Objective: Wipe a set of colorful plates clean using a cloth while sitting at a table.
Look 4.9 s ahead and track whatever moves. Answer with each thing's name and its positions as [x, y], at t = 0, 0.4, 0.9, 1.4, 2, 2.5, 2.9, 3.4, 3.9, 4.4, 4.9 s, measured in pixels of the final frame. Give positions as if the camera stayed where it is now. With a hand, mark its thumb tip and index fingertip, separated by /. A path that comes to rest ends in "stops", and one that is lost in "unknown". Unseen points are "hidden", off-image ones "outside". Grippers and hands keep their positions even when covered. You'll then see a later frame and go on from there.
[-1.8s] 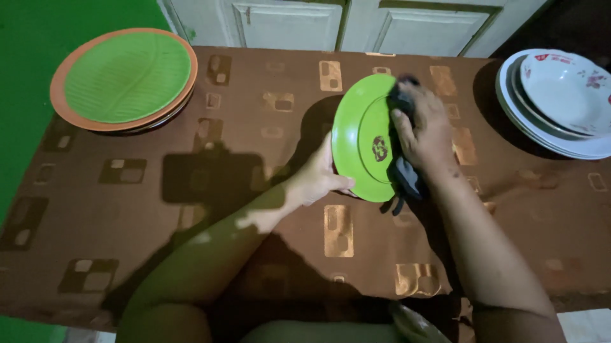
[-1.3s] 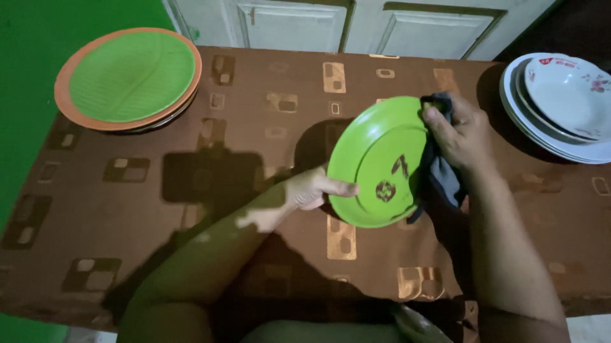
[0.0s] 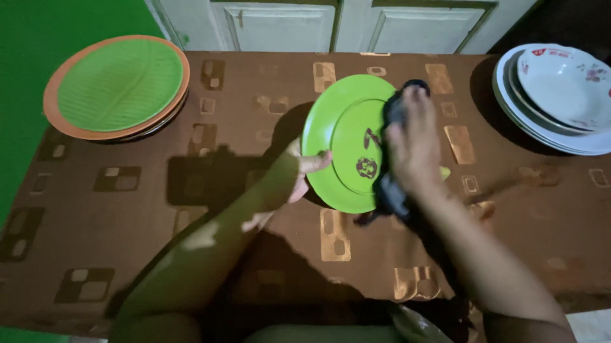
lime green leaf-pattern plate: [355, 143] [363, 172] [355, 132] [348, 159] [352, 173] [341, 143] [356, 129] [594, 84] [585, 91] [585, 90] [579, 85]
green ribbed plate with white patch: [120, 84] [120, 84] [120, 84] [120, 84] [120, 84] [120, 84] [120, 84] [120, 84] [136, 90] [125, 94] [281, 90]
orange plate: [116, 88] [116, 88] [116, 88] [116, 88] [116, 88] [116, 88] [116, 88] [116, 88] [131, 92] [111, 90] [111, 90]
gray and yellow cloth: [397, 157] [410, 164] [399, 166] [387, 169] [390, 161] [405, 153] [387, 155] stops
left hand: [344, 153]/[342, 130] [357, 185]/[361, 162] [296, 105]/[315, 111] [319, 128]/[322, 118] [340, 132]/[341, 124] [287, 111]/[310, 124] [276, 91]/[311, 89] [183, 105]/[153, 101] [190, 102]/[173, 110] [175, 108]/[165, 114] [279, 112]/[279, 121]
right hand: [390, 128]/[404, 93] [391, 126]/[398, 88] [409, 173]/[416, 173] [382, 146]/[404, 101] [359, 143]/[381, 90] [394, 118]/[405, 82] [415, 116]/[413, 106] [590, 114]/[610, 112] [592, 108]/[589, 127] [583, 115]/[610, 134] [538, 99]/[579, 105]

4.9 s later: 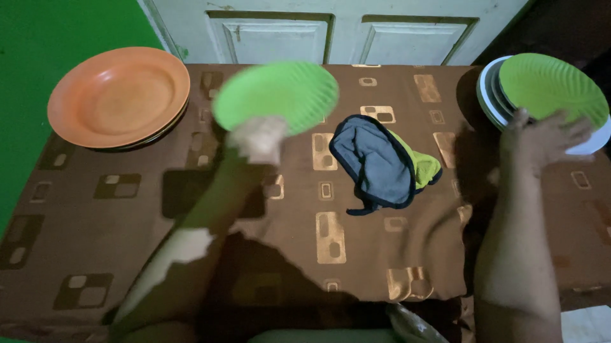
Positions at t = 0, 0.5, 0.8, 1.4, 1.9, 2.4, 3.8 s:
green ribbed plate with white patch: [276, 98] [315, 134] [340, 158] [342, 149] [345, 151] [349, 146] [352, 160]
gray and yellow cloth: [380, 162] [421, 148] [395, 143] [354, 145] [357, 139] [346, 152] [373, 131]
left hand: [275, 120]/[274, 129] [318, 181]/[320, 174] [328, 157]/[317, 164] [322, 135]/[316, 132] [317, 144]/[306, 126] [321, 149]/[305, 128] [325, 153]/[311, 128]
right hand: [519, 107]/[557, 113] [434, 141]/[431, 124] [424, 126]/[422, 103] [332, 168]/[336, 126] [336, 167]/[335, 131] [325, 174]/[319, 142] [353, 148]/[351, 118]

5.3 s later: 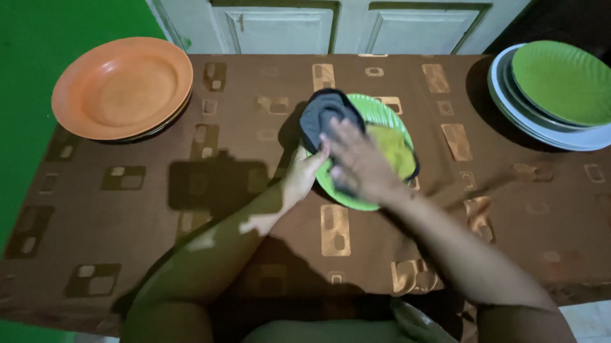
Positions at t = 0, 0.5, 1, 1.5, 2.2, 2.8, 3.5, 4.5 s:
green ribbed plate with white patch: [363, 151] [358, 152] [361, 154] [351, 134] [365, 141] [362, 143] [371, 153] [368, 202]
gray and yellow cloth: [351, 141] [369, 123] [377, 123] [365, 154] [434, 105] [366, 143] [394, 113] [372, 146]
left hand: [329, 142]/[320, 122] [331, 143]/[315, 120] [320, 142]/[312, 123] [311, 127]/[313, 113] [342, 165]/[345, 147] [340, 164]/[339, 144] [354, 176]/[354, 148] [359, 191]/[362, 169]
right hand: [331, 170]/[324, 134] [345, 148]/[341, 116] [354, 144]/[360, 116] [368, 183]/[364, 159] [418, 127]/[434, 109] [343, 171]/[345, 130] [378, 119]/[377, 99] [363, 158]/[355, 132]

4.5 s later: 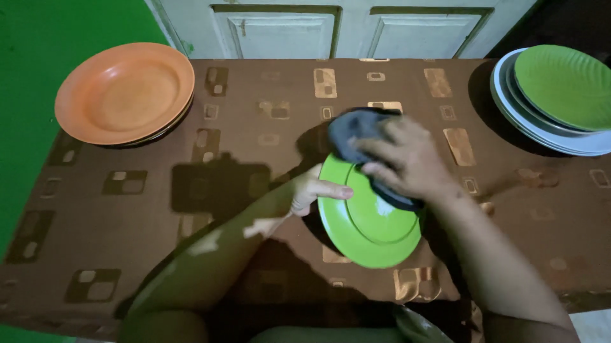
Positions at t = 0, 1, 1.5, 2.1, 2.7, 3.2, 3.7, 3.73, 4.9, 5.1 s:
green ribbed plate with white patch: [370, 207] [362, 150] [360, 148] [337, 118] [324, 108] [367, 164] [342, 110] [347, 108] [351, 139] [327, 123]
gray and yellow cloth: [374, 151] [398, 132] [401, 132] [361, 165] [360, 159] [413, 149] [405, 185] [407, 184] [354, 164] [373, 136]
left hand: [362, 196]/[365, 173] [333, 154]/[338, 151] [364, 165]/[354, 151] [328, 141]/[318, 135] [303, 117]/[313, 117] [342, 167]/[338, 168] [276, 112]/[278, 106] [283, 109]/[279, 102] [313, 132]/[313, 136] [282, 114]/[278, 119]
right hand: [365, 162]/[358, 136] [401, 127]/[403, 96] [389, 130]/[393, 96] [339, 176]/[346, 150] [334, 179]/[339, 147] [404, 126]/[407, 96] [409, 138]/[425, 110] [409, 141]/[426, 112] [327, 219]/[311, 166] [345, 174]/[337, 138]

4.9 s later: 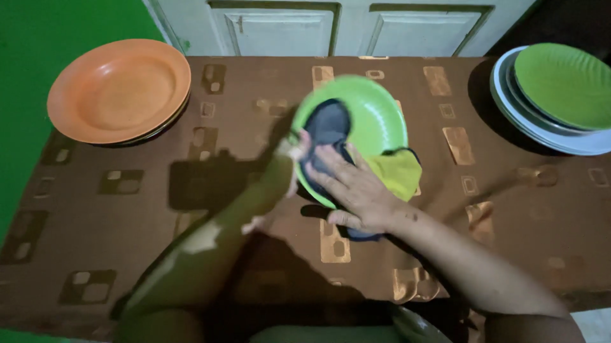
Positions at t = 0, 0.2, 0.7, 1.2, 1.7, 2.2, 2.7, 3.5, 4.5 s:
green ribbed plate with white patch: [350, 139] [326, 122] [347, 134] [481, 40] [563, 77] [570, 86] stops
orange plate: [119, 91] [119, 91] [119, 91] [119, 91] [126, 93] [243, 72] [360, 148] [363, 166] [367, 170]
gray and yellow cloth: [353, 164] [372, 136] [353, 172] [512, 104] [572, 125] [550, 108] [369, 154] [382, 140] [354, 163]
left hand: [311, 131]/[311, 136] [280, 113]/[277, 118] [304, 119]/[317, 126] [225, 99]/[202, 62] [180, 114]/[173, 114] [241, 81]/[246, 76] [345, 186]/[346, 179] [311, 146]/[308, 123] [306, 144]/[307, 123]
right hand: [326, 220]/[309, 166] [344, 174]/[336, 138] [325, 234]/[311, 172] [485, 89]/[477, 94] [562, 81]/[556, 102] [532, 98]/[541, 81] [371, 186]/[361, 142] [365, 159]/[367, 132] [340, 192]/[323, 165]

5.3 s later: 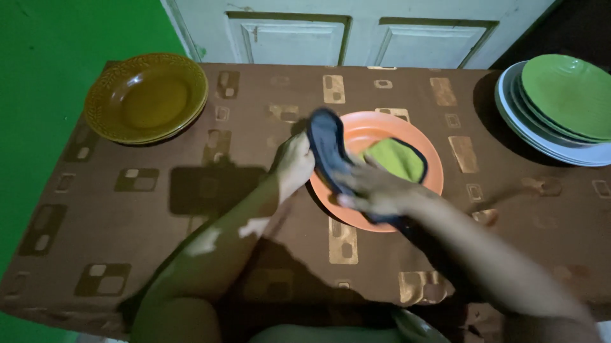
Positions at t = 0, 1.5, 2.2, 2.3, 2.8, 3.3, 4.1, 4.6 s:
orange plate: [375, 171] [375, 171] [373, 170] [375, 170] [401, 146] [361, 146] [355, 151] [345, 147]
gray and yellow cloth: [361, 164] [356, 160] [362, 160] [370, 184] [490, 193] [433, 148] [361, 161] [375, 128]
left hand: [309, 147]/[318, 133] [311, 146]/[316, 136] [316, 142]/[318, 129] [319, 141]/[322, 129] [313, 135]/[322, 129] [311, 138]/[314, 130] [309, 128]/[311, 122] [301, 119]/[301, 115]
right hand: [337, 202]/[326, 174] [324, 195]/[329, 158] [333, 196]/[329, 155] [345, 240]/[335, 185] [468, 170]/[480, 139] [430, 118]/[438, 118] [341, 197]/[335, 151] [367, 115]/[371, 101]

